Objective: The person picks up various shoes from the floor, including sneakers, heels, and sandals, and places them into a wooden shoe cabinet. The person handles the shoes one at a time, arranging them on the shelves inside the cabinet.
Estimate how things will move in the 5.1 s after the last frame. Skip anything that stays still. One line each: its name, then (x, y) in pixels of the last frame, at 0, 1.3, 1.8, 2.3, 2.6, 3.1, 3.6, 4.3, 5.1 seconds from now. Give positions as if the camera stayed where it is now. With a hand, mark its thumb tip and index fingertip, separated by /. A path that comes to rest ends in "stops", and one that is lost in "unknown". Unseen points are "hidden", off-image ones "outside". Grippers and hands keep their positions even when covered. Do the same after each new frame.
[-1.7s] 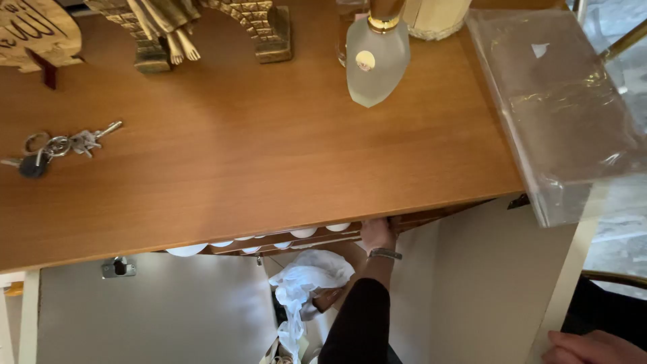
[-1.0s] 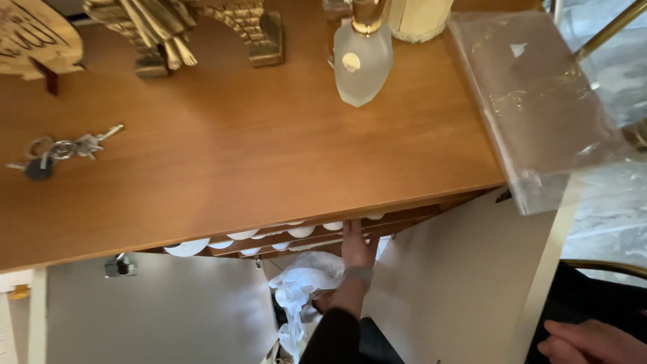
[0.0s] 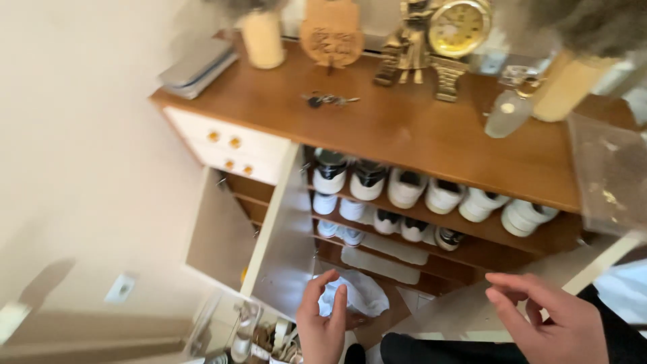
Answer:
grey striped sneaker with neon tongue logo: hidden (220, 361) (220, 361) (220, 361) (220, 361) (220, 361) (220, 361) outside outside
left hand: (340, 290)/(335, 276) outside outside outside outside outside outside outside outside
right hand: (492, 293)/(487, 285) outside outside outside outside outside outside outside outside

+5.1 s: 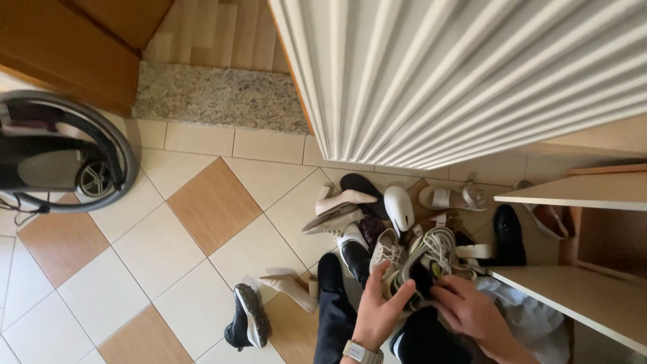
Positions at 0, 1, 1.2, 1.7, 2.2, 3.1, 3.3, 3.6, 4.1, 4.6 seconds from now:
grey striped sneaker with neon tongue logo: (427, 265) outside outside hidden hidden hidden hidden hidden outside outside

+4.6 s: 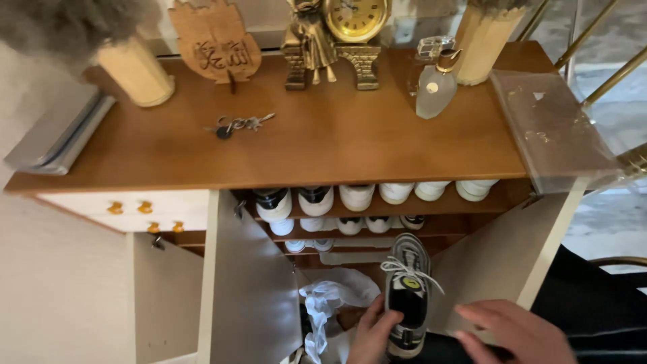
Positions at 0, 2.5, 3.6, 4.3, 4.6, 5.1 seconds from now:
grey striped sneaker with neon tongue logo: (408, 293) hidden (504, 243) (504, 243) (504, 243) hidden
left hand: (397, 310)/(388, 293) (428, 258)/(418, 259) (348, 327)/(336, 301) outside outside outside

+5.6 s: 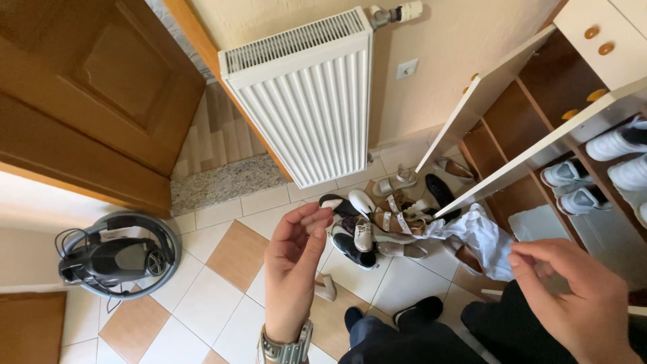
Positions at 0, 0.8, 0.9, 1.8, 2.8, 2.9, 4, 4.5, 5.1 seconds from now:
white perforated clog: (362, 203) (362, 203) (362, 203) (362, 203) (359, 212) (360, 213) (380, 226) (409, 219) (446, 230)
left hand: (319, 229)/(317, 208) (249, 269)/(251, 255) (257, 269)/(258, 256) (322, 240)/(326, 237) (329, 242)/(335, 239) (329, 242)/(335, 239) (366, 247)/(362, 247) (396, 251)/(389, 230) (425, 256)/(419, 229)
right hand: (515, 258)/(510, 247) (359, 263)/(356, 257) (358, 258)/(354, 253) (373, 237)/(370, 232) (362, 222)/(365, 220) (364, 220)/(366, 220) (387, 235)/(390, 239) (415, 231)/(424, 237) (460, 246)/(471, 241)

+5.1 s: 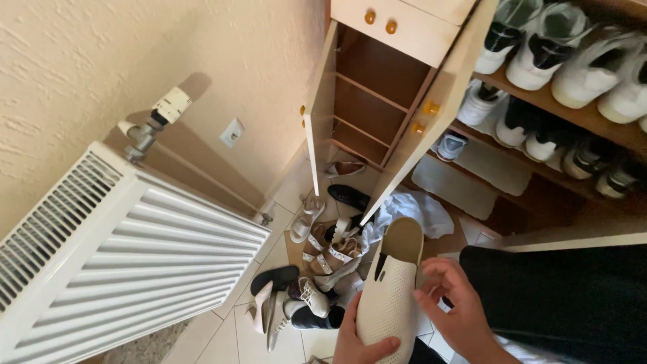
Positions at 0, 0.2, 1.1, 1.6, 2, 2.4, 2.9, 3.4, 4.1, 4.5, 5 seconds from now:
white perforated clog: (389, 291) (423, 285) (482, 253) (492, 201) (486, 169) (473, 163) (470, 161) (481, 153) (481, 153) (481, 153) hidden
left hand: (396, 341)/(363, 294) (423, 334)/(385, 285) (466, 302)/(427, 258) (420, 274)/(405, 257) (413, 268)/(402, 258) (403, 272)/(400, 264) (407, 270)/(398, 261) (422, 257)/(412, 248) (381, 271)/(372, 260) (346, 279)/(345, 271) (314, 305)/(316, 294)
right hand: (417, 295)/(423, 279) (451, 308)/(454, 297) (459, 318)/(456, 305) (474, 252)/(473, 254) (470, 207)/(467, 209) (465, 188)/(465, 190) (460, 178)/(465, 179) (451, 217)/(456, 212) (445, 241)/(440, 232) (419, 255)/(413, 249) (386, 267)/(380, 262)

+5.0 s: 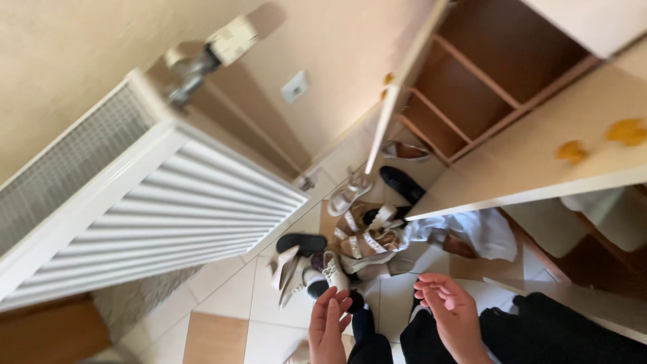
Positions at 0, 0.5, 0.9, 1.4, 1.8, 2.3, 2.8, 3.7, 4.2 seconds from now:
white perforated clog: hidden (326, 295) (326, 295) (326, 295) (326, 295) (331, 315) (332, 308) (359, 300) (367, 299)
left hand: (331, 303)/(336, 291) (288, 349)/(297, 332) outside/(295, 362) outside outside outside outside (333, 313)/(315, 309) (342, 305)/(338, 295)
right hand: (426, 289)/(419, 280) (384, 290)/(378, 285) (346, 303)/(340, 301) (307, 328)/(307, 328) (303, 321)/(306, 307) (311, 330)/(313, 303) (311, 320)/(314, 305) (374, 304)/(382, 296) (389, 310)/(397, 302)

